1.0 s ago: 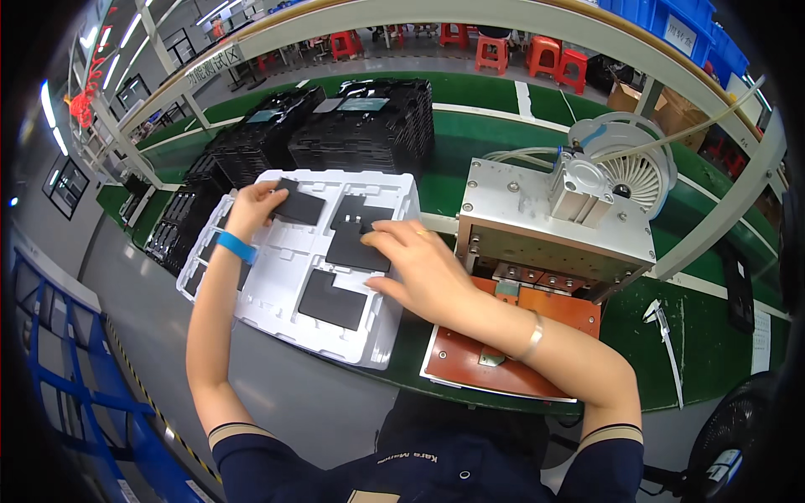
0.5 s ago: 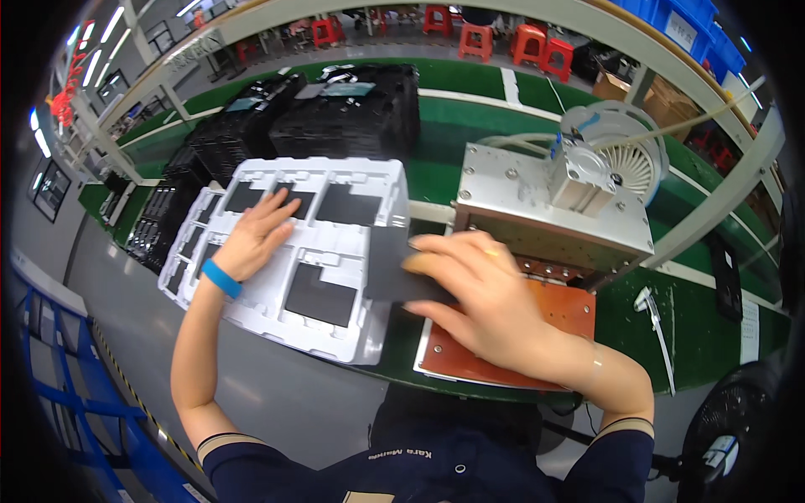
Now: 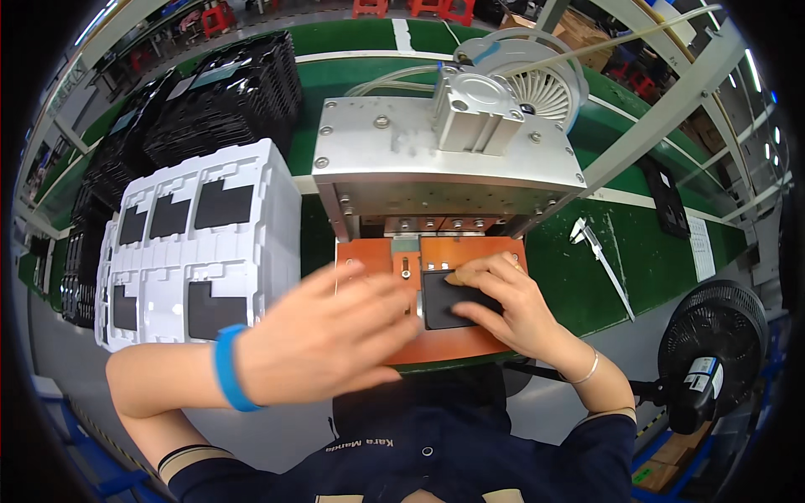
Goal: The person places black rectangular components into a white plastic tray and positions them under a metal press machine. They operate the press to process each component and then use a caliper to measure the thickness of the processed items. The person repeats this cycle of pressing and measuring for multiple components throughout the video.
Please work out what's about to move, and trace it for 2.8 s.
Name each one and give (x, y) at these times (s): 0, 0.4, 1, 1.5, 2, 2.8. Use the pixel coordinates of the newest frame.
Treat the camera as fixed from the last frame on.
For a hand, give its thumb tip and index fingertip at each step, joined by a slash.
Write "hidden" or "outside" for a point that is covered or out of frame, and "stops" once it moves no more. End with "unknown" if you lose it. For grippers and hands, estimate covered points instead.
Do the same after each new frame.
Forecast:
black notched rectangular component: (455, 299) (451, 307) (458, 308) (456, 277) (455, 281) (455, 287)
left hand: (384, 377)/(408, 314) (411, 395)/(436, 330) (411, 398)/(437, 330) (417, 380)/(439, 305) (420, 385)/(438, 312) (416, 383)/(440, 313)
right hand: (460, 311)/(456, 282) (456, 296)/(439, 269) (468, 334)/(474, 293) (465, 307)/(470, 278) (465, 314)/(470, 285) (466, 316)/(474, 289)

